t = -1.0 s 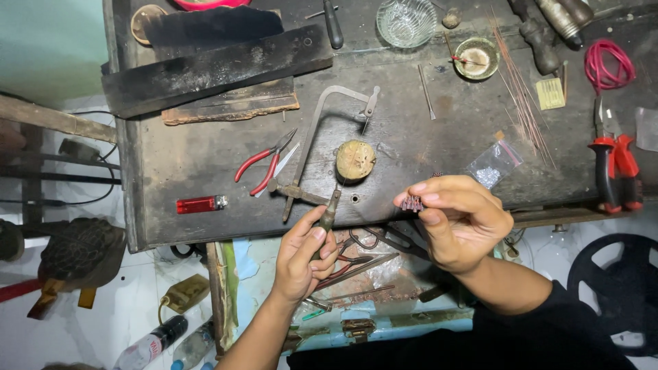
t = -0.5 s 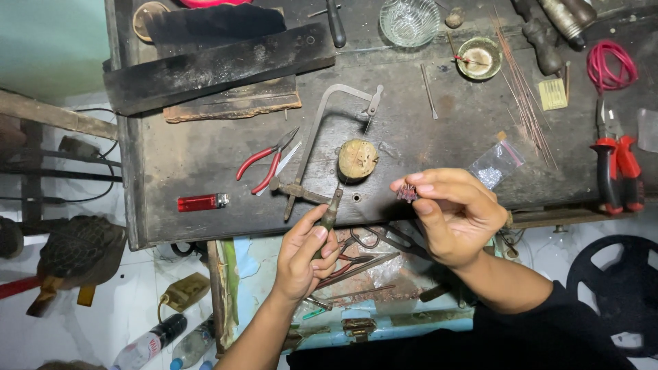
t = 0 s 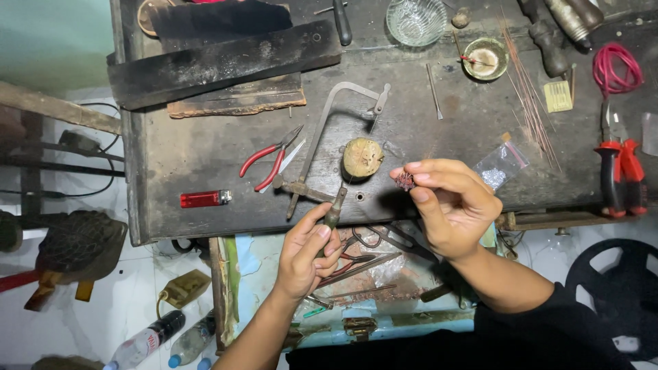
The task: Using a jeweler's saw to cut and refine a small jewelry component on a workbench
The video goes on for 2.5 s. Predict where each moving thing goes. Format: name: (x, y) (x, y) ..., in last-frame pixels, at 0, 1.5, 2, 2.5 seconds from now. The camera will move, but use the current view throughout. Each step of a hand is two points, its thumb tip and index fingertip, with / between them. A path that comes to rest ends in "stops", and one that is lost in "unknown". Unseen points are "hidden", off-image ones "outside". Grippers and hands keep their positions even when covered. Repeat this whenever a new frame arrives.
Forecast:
jeweler's saw: (315, 140) (420, 171) (419, 171) (413, 181)
small metal ring piece: (405, 181) (373, 151) stops
left hand: (325, 229)/(334, 205) (343, 232)/(348, 208) (342, 233)/(347, 204) (335, 246)/(340, 218)
right hand: (411, 188)/(414, 181) (383, 155)/(384, 155) stops

